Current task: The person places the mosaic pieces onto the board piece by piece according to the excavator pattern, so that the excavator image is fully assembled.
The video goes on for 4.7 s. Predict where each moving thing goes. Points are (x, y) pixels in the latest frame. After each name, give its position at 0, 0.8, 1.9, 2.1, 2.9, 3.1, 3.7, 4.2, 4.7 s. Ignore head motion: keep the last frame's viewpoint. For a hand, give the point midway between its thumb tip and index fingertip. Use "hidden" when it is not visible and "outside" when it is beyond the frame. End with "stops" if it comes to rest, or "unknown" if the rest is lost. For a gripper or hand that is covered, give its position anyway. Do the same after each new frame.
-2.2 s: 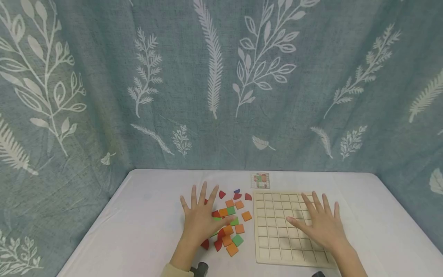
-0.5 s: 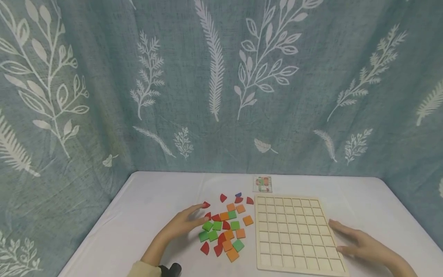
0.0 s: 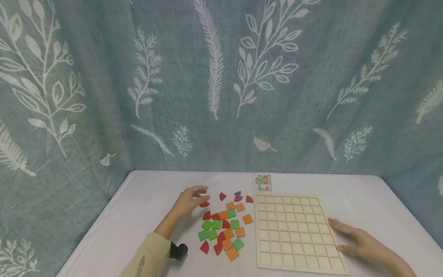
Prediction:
blue semicircle tile: (237, 193) (237, 193) (237, 187) (237, 185) (239, 186) (244, 188) (269, 195) (280, 199) (280, 201)
left hand: (201, 193) (227, 187) (232, 190) (232, 187) (232, 181) (238, 183) (262, 188) (274, 192) (275, 194)

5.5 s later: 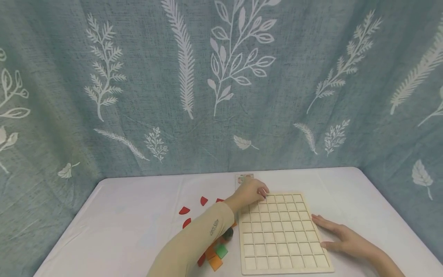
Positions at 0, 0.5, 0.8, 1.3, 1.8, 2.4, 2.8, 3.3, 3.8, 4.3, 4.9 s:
green square tile: (182, 249) (182, 249) (182, 249) (182, 249) (182, 249) (182, 249) (181, 247) (181, 247) (180, 246) (181, 233) (215, 217)
left hand: (257, 194) (257, 194) (257, 193) (238, 184) (203, 207) (179, 232) (180, 238) (180, 242) (179, 240) (179, 226) (211, 212)

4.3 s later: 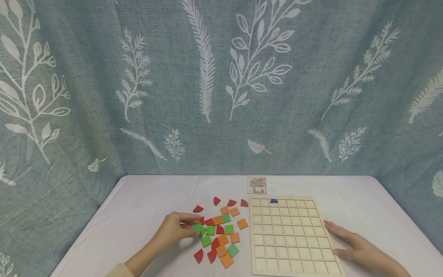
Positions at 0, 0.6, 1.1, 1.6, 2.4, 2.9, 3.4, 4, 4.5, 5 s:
green square tile: (197, 229) (229, 216) (256, 208) (266, 207) (276, 210) stops
left hand: (194, 223) (224, 212) (250, 205) (261, 204) (269, 208) (269, 208) (248, 192) (205, 202) (198, 216) (198, 218)

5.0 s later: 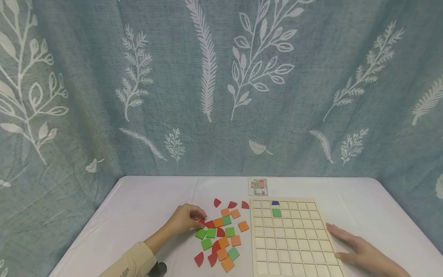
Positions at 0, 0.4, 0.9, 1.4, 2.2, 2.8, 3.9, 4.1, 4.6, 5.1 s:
red quarter-circle tile: (201, 222) (202, 220) (205, 210) (237, 205) (267, 210) stops
left hand: (198, 219) (200, 218) (204, 208) (234, 204) (262, 209) (264, 209) (251, 199) (242, 199) (221, 205) (220, 207)

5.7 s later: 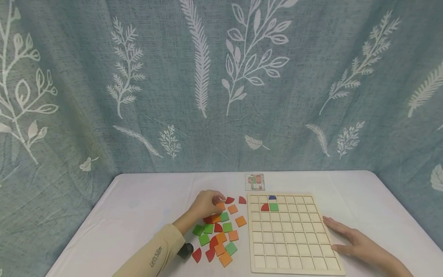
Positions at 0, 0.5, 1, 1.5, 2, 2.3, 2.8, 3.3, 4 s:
orange square tile: (220, 206) (221, 200) (245, 212) (265, 217) stops
left hand: (216, 203) (217, 198) (240, 209) (258, 215) (260, 213) (260, 213) (258, 213) (225, 198) (190, 203)

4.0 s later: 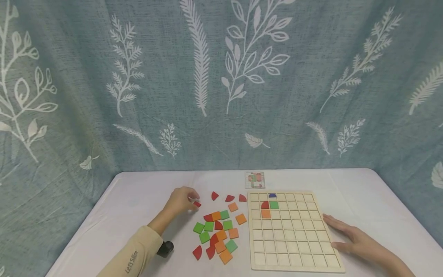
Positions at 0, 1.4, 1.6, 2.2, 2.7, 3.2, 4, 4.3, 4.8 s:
red quarter-circle tile: (197, 204) (206, 202) (215, 202) (257, 215) (267, 223) stops
left hand: (191, 202) (203, 200) (212, 201) (251, 212) (260, 220) (262, 220) (262, 218) (247, 206) (216, 206)

